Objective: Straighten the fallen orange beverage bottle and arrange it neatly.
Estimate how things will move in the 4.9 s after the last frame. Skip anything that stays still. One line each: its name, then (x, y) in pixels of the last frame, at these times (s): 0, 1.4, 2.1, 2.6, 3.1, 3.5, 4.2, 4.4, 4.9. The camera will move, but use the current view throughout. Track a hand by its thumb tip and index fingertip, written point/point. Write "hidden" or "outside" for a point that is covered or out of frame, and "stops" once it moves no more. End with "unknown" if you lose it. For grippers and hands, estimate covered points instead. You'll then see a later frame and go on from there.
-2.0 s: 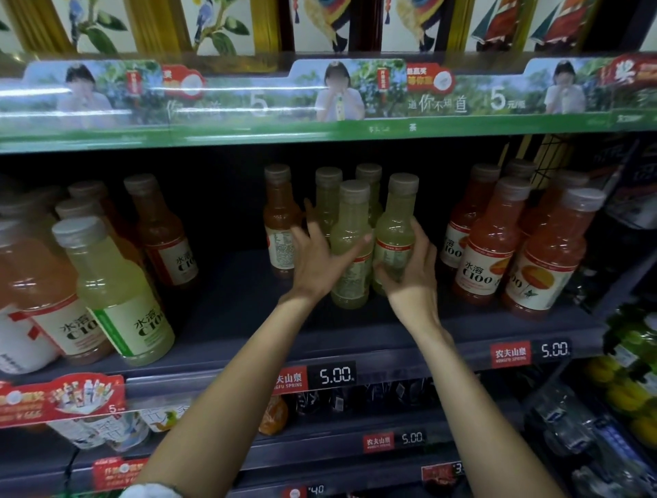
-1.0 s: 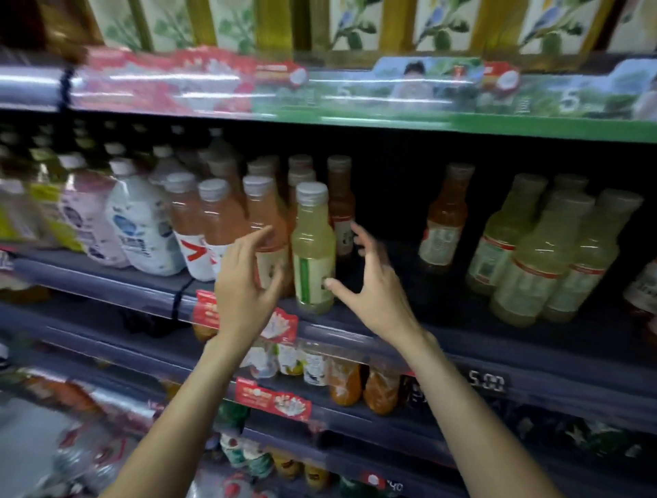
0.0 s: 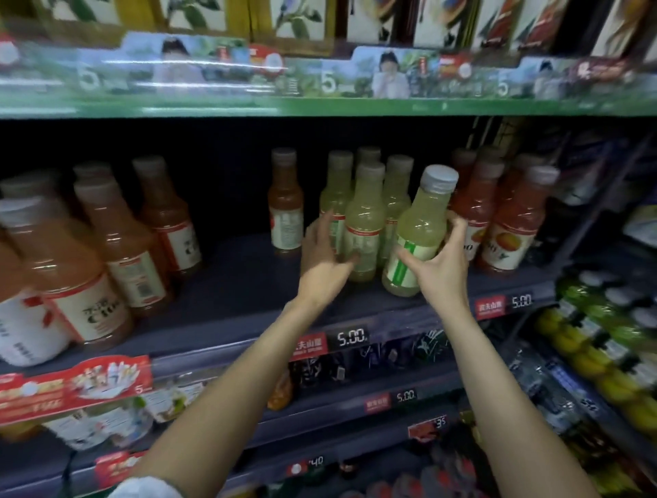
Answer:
lime C100 bottle with green-striped label: (419, 234) (397, 236) stops
pink grapefruit C100 bottle: (72, 279) (72, 279) (72, 269) (218, 231) (250, 205) (239, 172) stops
pink grapefruit C100 bottle: (125, 249) (125, 249) (170, 255) (282, 226) (286, 222) stops
pink grapefruit C100 bottle: (169, 219) (169, 219) (169, 219) (169, 219) (169, 219) (169, 219) (176, 222) (180, 225) (243, 234)
left hand: (360, 253)/(339, 212) outside (123, 287)/(53, 235) (238, 250)/(187, 201) (263, 221)/(228, 185) (163, 261)/(158, 237) (157, 242)/(124, 206) (151, 236)/(129, 207) (244, 230)/(229, 205)
right hand: (389, 249)/(430, 219) (99, 290)/(116, 235) (154, 263)/(179, 224) (266, 228)/(294, 200) (284, 229)/(308, 192) (212, 244)/(207, 220) (173, 245)/(203, 193) (161, 246)/(191, 198) (238, 255)/(269, 211)

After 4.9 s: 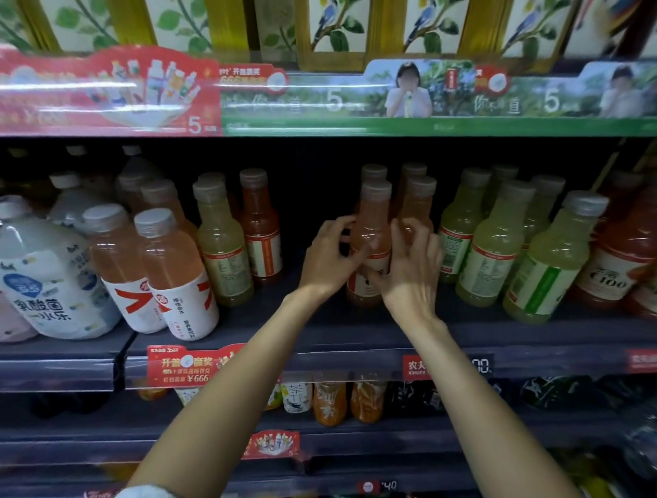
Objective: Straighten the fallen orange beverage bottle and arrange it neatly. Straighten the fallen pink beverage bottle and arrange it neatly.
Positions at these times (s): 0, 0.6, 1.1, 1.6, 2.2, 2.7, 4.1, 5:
lime C100 bottle with green-striped label: (551, 262) (551, 262) (551, 262) (551, 262) (551, 262) (551, 262) (551, 262) (572, 260)
red-orange C100 bottle: (261, 228) (261, 228) (267, 227) (301, 245) (384, 251) (579, 279) (637, 267) (639, 269)
pale yellow lemon C100 bottle: (223, 244) (223, 244) (219, 220) (259, 244) (308, 254) (454, 264) (510, 256) (494, 260)
left hand: (376, 242)/(360, 216) (247, 277)/(225, 243) (267, 250)/(210, 211) (275, 246)/(224, 210) (330, 286)/(293, 249) (486, 293)/(443, 251) (560, 287)/(513, 245) (541, 278)/(483, 228)
right hand: (362, 265)/(398, 224) (280, 268)/(291, 216) (277, 256)/(302, 214) (282, 264)/(316, 219) (351, 281)/(403, 239) (539, 299)/(608, 267) (626, 283)/outside (542, 297)/(587, 252)

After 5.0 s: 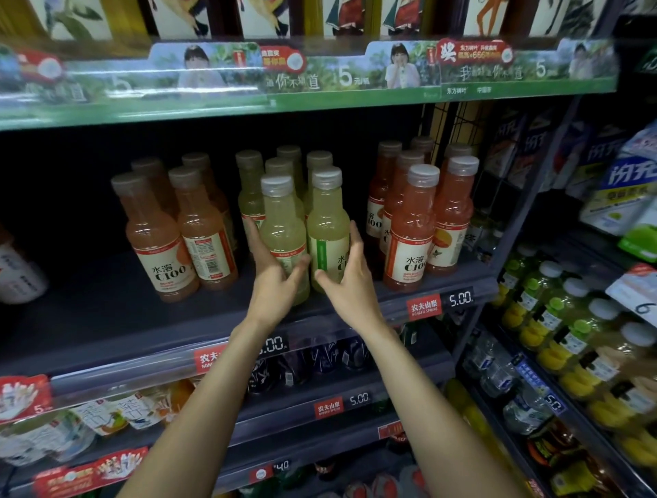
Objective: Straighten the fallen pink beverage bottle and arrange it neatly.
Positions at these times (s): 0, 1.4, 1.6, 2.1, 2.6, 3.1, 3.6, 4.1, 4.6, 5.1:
pink grapefruit C100 bottle: outside outside outside outside outside outside outside (180, 261) (158, 256) (161, 256)
left hand: (310, 252)/(251, 212) (440, 240)/(402, 203) (394, 260)/(396, 248) outside outside outside outside (188, 294)/(162, 254) (142, 283)/(114, 241) outside
right hand: (316, 269)/(351, 222) (461, 243)/(485, 207) (423, 258)/(418, 241) (136, 321)/(128, 302) outside outside outside (149, 264)/(176, 217) (146, 264)/(170, 222) outside

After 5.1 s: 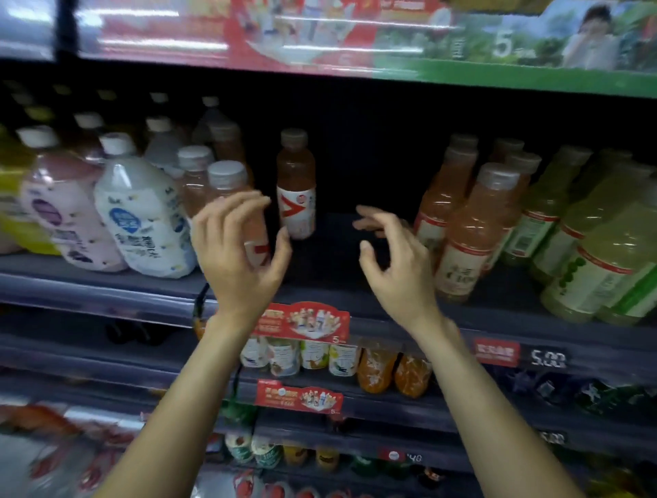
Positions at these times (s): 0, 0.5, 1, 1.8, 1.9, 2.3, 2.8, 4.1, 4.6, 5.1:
pink grapefruit C100 bottle: (473, 234) (473, 234) (473, 234) (473, 234) (473, 234) (473, 234) (473, 234) (502, 245) stops
pink grapefruit C100 bottle: (228, 146) (228, 146) (228, 146) (228, 146) (228, 146) (228, 146) (230, 193) (437, 232) (444, 234) (444, 234)
vitamin water bottle with red V label: (238, 211) (238, 228) (332, 211) (345, 195) (343, 194) (340, 179) stops
vitamin water bottle with red V label: (196, 185) (198, 196) (271, 203) (307, 204) stops
left hand: (279, 220)/(258, 200) (213, 208)/(182, 186) (288, 226)/(251, 186) (309, 188)/(279, 168) (313, 190)/(282, 170) (271, 198)/(241, 173) (254, 216)/(218, 161) (444, 259)/(431, 186) (429, 245)/(402, 200) (263, 240)/(269, 226)
right hand: (364, 241)/(362, 208) (218, 249)/(254, 181) (312, 225)/(352, 176) (318, 222)/(366, 169) (323, 224)/(365, 169) (334, 227)/(364, 181) (311, 252)/(323, 214) (464, 276)/(537, 234) (489, 283)/(513, 255) (345, 260)/(346, 244)

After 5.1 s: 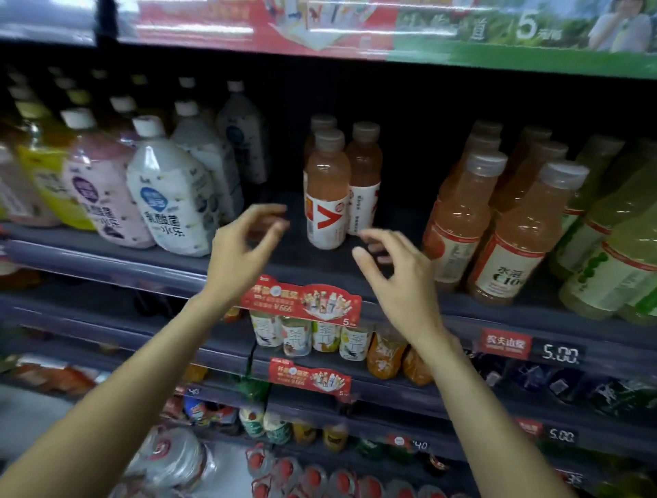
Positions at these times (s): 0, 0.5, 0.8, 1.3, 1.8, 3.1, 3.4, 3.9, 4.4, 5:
vitamin water bottle with red V label: (363, 180) (363, 180) (363, 180) (363, 180) (363, 180) (363, 180) (363, 180) (363, 180) (363, 180) (337, 195)
vitamin water bottle with red V label: (327, 191) (325, 190) (333, 193) (334, 196) (334, 196) (268, 172) (254, 165) (252, 164) (251, 141) (251, 141)
vitamin water bottle with red V label: (317, 144) (317, 144) (310, 166) (260, 202) (240, 204) (236, 205) (234, 205) stops
left hand: (277, 221)/(284, 208) (310, 170)/(297, 148) (327, 171)/(319, 153) (276, 204)/(261, 165) (266, 211)/(238, 163) (258, 234)/(225, 179) (255, 231)/(221, 181) (253, 232)/(219, 181) (256, 222)/(207, 175) (251, 225)/(201, 176)
right hand: (355, 243)/(358, 228) (303, 197)/(349, 160) (318, 196)/(359, 161) (335, 208)/(366, 175) (258, 248)/(276, 209) (264, 164)/(280, 143) (259, 166)/(267, 141) (259, 165)/(269, 141) (345, 190)/(364, 173) (320, 216)/(361, 174)

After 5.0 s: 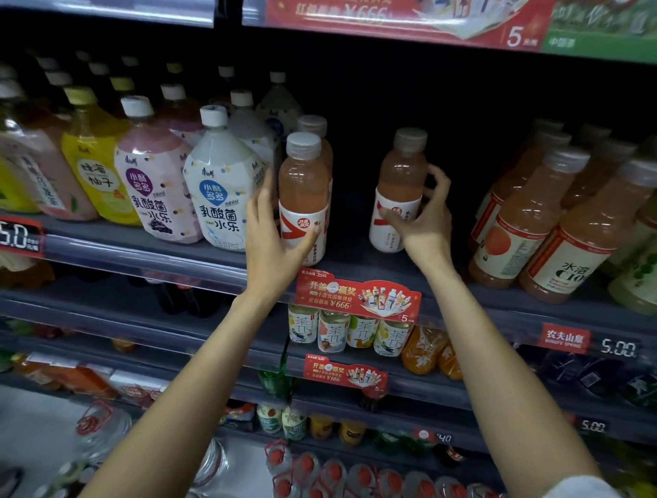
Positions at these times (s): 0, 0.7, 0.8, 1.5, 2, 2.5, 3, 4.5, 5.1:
pink grapefruit C100 bottle: (515, 185) (515, 185) (515, 185) (515, 185) (515, 185) (515, 185) (515, 185) (515, 185) (501, 202)
pink grapefruit C100 bottle: (524, 219) (524, 219) (524, 219) (524, 219) (524, 219) (524, 219) (532, 219) (443, 217) (443, 217)
vitamin water bottle with red V label: (398, 192) (355, 207) (354, 207) (356, 205) (363, 207) stops
left hand: (320, 221)/(269, 171) (321, 234)/(279, 189) (322, 234)/(280, 190) (319, 236)/(281, 191) (318, 237)/(279, 192) (363, 251)/(368, 227) (543, 252)/(506, 197) (452, 251)/(403, 206) (452, 247)/(404, 202)
right hand: (380, 213)/(423, 171) (341, 231)/(382, 178) (341, 231)/(382, 178) (344, 229)/(386, 177) (349, 231)/(392, 179) (438, 242)/(443, 217) (569, 259)/(580, 235) (518, 221)/(519, 196) (496, 215)/(494, 177)

